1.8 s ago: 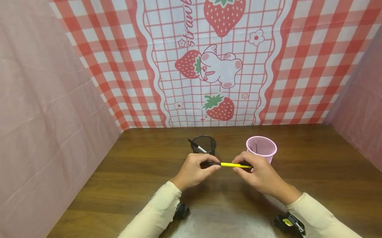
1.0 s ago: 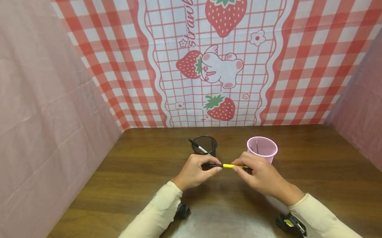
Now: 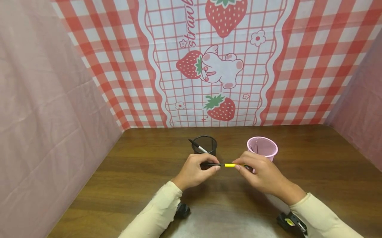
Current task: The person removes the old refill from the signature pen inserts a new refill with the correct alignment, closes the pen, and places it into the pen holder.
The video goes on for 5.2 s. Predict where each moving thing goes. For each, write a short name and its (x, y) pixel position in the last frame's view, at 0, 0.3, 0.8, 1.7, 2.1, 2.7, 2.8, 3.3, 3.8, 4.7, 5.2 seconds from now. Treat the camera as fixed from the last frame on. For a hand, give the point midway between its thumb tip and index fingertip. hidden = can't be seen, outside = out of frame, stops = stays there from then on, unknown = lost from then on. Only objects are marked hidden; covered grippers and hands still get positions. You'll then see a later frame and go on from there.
yellow pen barrel: (239, 166) (240, 165) (240, 164) (243, 163) stops
black pen grip section: (211, 165) (211, 164) (209, 163) (207, 162) (206, 161) (205, 160) (205, 161) (204, 160) (203, 159) stops
thin pen refill: hidden (223, 165) (223, 164) (220, 161) (220, 161) (220, 160) (219, 161) (219, 160) stops
left hand: (222, 165) (222, 165) (220, 164) (219, 163) (219, 163) (217, 162) (217, 161) (217, 161) (216, 160) stops
right hand: (237, 166) (238, 165) (239, 165) (241, 162) (243, 162) stops

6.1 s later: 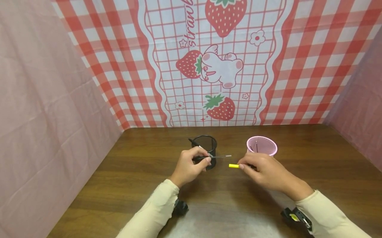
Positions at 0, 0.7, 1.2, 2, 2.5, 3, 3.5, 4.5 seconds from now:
yellow pen barrel: (242, 167) (241, 169) (240, 172) (240, 178) (240, 181) stops
right hand: (242, 167) (243, 169) (243, 172) (246, 178) (247, 180) (248, 182) (250, 184) (248, 180)

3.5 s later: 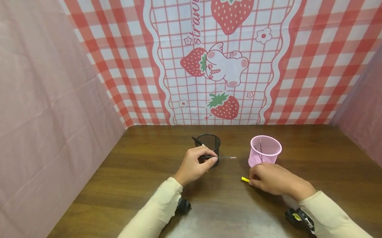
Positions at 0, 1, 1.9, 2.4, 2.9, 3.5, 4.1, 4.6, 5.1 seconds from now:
yellow pen barrel: (248, 180) (249, 181) (256, 186) stops
black pen grip section: (207, 157) (207, 158) (209, 158) (210, 159) (212, 161) (217, 165) (220, 167) stops
thin pen refill: (221, 157) (221, 158) (222, 159) (224, 159) (225, 162) (230, 166) (233, 168) stops
left hand: (220, 158) (220, 158) (222, 159) (223, 160) (224, 162) (229, 166) (232, 167) stops
right hand: (254, 184) (252, 180) (246, 170) (243, 165) (241, 165) (241, 168) (240, 171) stops

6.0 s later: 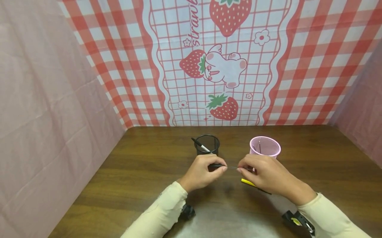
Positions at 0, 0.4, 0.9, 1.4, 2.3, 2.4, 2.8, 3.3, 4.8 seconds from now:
black pen grip section: (217, 165) (215, 164) (215, 164) (213, 162) (209, 159) stops
thin pen refill: (233, 167) (234, 167) (235, 166) (235, 165) (235, 164) (235, 164) (234, 165) (233, 172) (233, 184)
left hand: (229, 166) (228, 166) (227, 164) (226, 163) (222, 161) stops
right hand: (241, 169) (242, 169) (244, 168) (244, 168) (245, 167) (245, 168) (243, 169) (241, 175) (241, 186)

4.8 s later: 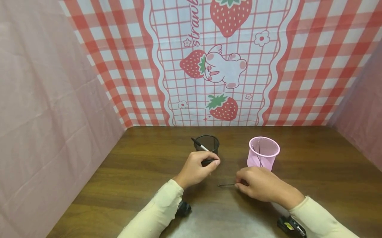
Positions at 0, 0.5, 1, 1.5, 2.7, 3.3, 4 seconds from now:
right hand: (241, 186) (242, 186) (241, 186) (243, 181) (252, 167) (260, 163) (256, 151)

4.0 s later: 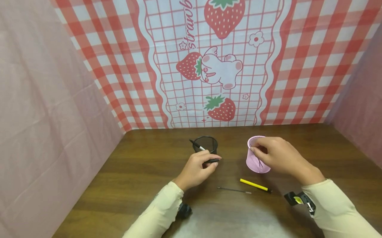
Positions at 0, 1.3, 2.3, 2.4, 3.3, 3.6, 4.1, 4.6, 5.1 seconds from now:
thin pen refill: (259, 161) (259, 161) (259, 153) (260, 152) (258, 154) (260, 154) (261, 154) (258, 153) (258, 153)
right hand: (254, 151) (254, 142) (261, 144) (262, 144) (263, 145) (263, 144) (264, 142) (263, 137) (263, 133)

